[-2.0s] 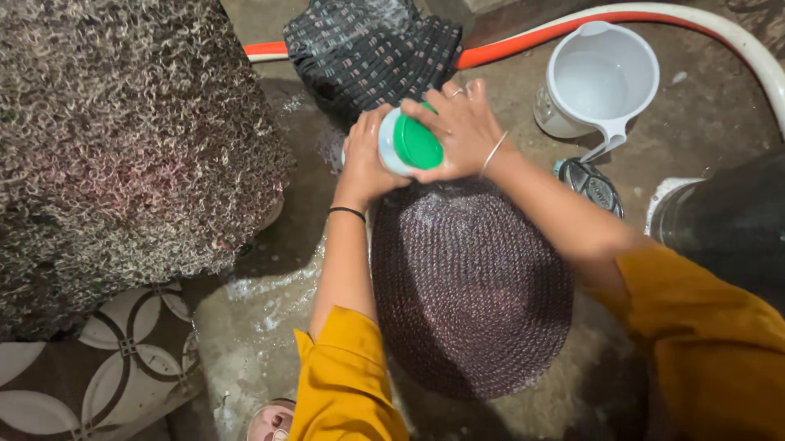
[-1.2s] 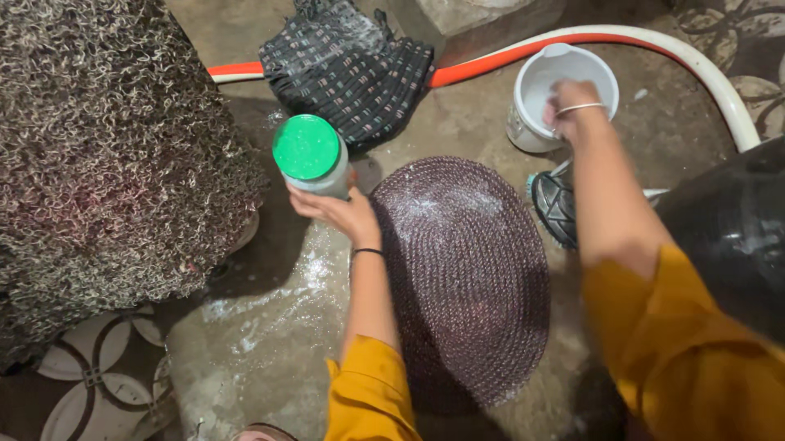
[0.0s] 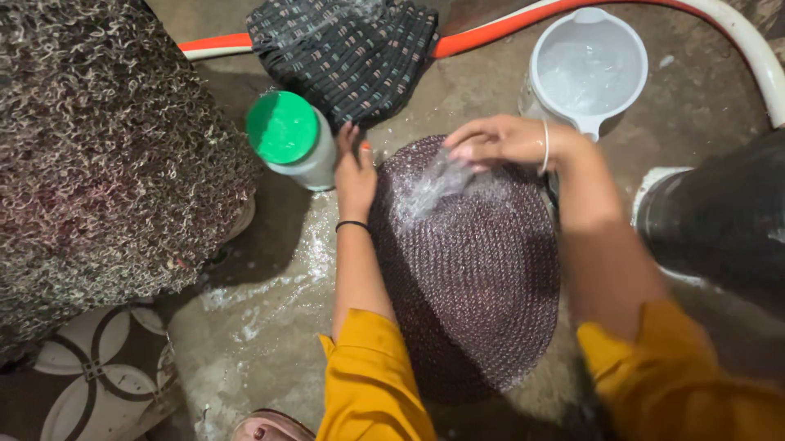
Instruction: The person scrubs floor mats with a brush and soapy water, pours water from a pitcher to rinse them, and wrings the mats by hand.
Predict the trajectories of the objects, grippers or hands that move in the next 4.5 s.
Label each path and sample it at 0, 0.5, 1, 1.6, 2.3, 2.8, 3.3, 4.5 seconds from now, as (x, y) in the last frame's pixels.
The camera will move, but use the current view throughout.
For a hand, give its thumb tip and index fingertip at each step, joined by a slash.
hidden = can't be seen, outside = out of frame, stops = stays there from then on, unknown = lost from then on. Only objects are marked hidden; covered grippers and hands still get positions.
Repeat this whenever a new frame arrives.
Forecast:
dark oval scrub brush: (552, 187) (554, 214) (504, 226) (420, 190) (376, 199) (358, 186) (341, 189) (438, 123)
left hand: (365, 145)/(347, 121) (382, 243)/(369, 212) (368, 269)/(344, 243) (352, 250)/(319, 231) (347, 255)/(320, 230) (347, 250)/(322, 228) (349, 248)/(322, 227) (356, 248)/(330, 228)
right hand: (480, 151)/(462, 150) (520, 218)/(545, 168) (471, 221)/(505, 178) (413, 213)/(422, 159) (385, 225)/(375, 180) (357, 208)/(355, 163) (346, 207)/(336, 168) (411, 147)/(417, 111)

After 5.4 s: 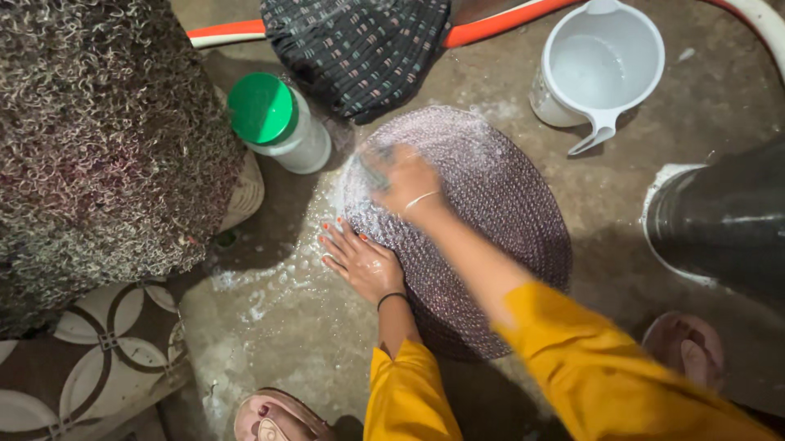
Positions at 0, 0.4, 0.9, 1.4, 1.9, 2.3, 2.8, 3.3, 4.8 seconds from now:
dark oval scrub brush: (384, 172) (385, 189) (402, 187) (402, 183) (467, 153) (467, 150) (467, 150) (467, 150) (401, 209)
right hand: (382, 192)/(376, 147) (377, 204)/(381, 159) (391, 207)/(398, 161) (389, 205)/(395, 173) (451, 153)/(461, 109) (550, 106)/(563, 89) (558, 85)/(572, 85) (406, 193)/(401, 201) (410, 240)/(387, 190)

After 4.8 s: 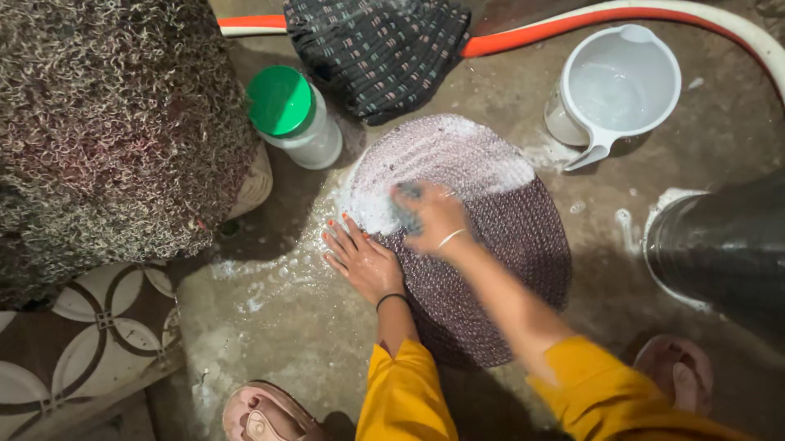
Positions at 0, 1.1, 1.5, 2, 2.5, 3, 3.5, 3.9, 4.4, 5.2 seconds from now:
dark oval scrub brush: (413, 207) (506, 164) (396, 219) (408, 201) (375, 212) (408, 171) (457, 130) (499, 116) (499, 124) (412, 211)
left hand: (368, 237)/(343, 212) (374, 269)/(349, 241) (371, 274)/(348, 246) (373, 256)/(353, 226) (367, 235)/(345, 208) (369, 234)/(344, 204) (365, 237)/(341, 207) (362, 237)/(338, 209) (362, 239)/(344, 207) (368, 235)/(350, 205)
right hand: (417, 240)/(400, 188) (475, 193)/(492, 154) (397, 241)/(394, 189) (403, 230)/(410, 171) (381, 235)/(374, 184) (408, 188)/(403, 139) (438, 159)/(460, 113) (467, 146)/(489, 92) (465, 152)/(477, 112) (410, 228)/(423, 174)

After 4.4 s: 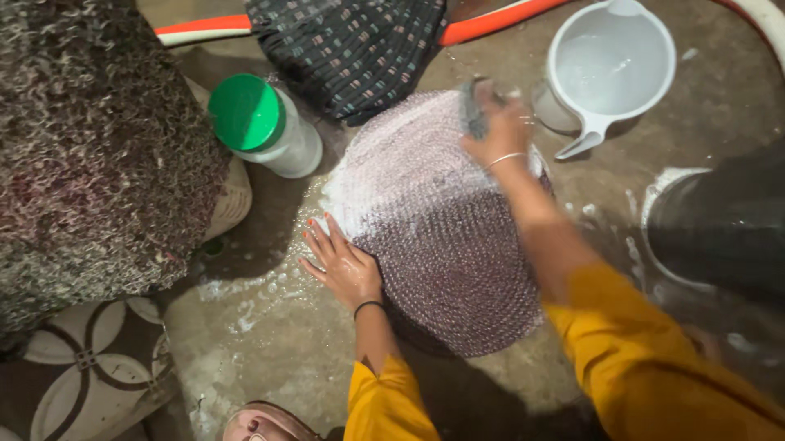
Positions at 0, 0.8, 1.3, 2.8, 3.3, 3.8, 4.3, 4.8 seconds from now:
dark oval scrub brush: (483, 113) (395, 214) (440, 199) (447, 188) (430, 203) (388, 279) (380, 248) (380, 194)
left hand: (347, 244)/(325, 212) (353, 240)/(331, 210) (349, 241)/(328, 210) (354, 237)/(334, 208) (369, 242)/(351, 212) (366, 284)/(334, 262) (369, 284)/(343, 258) (369, 284)/(341, 256)
right hand: (450, 143)/(459, 100) (396, 230)/(405, 173) (429, 228)/(441, 170) (439, 216)/(433, 161) (420, 235)/(419, 180) (398, 297)/(381, 245) (389, 256)/(370, 210) (380, 216)/(374, 167)

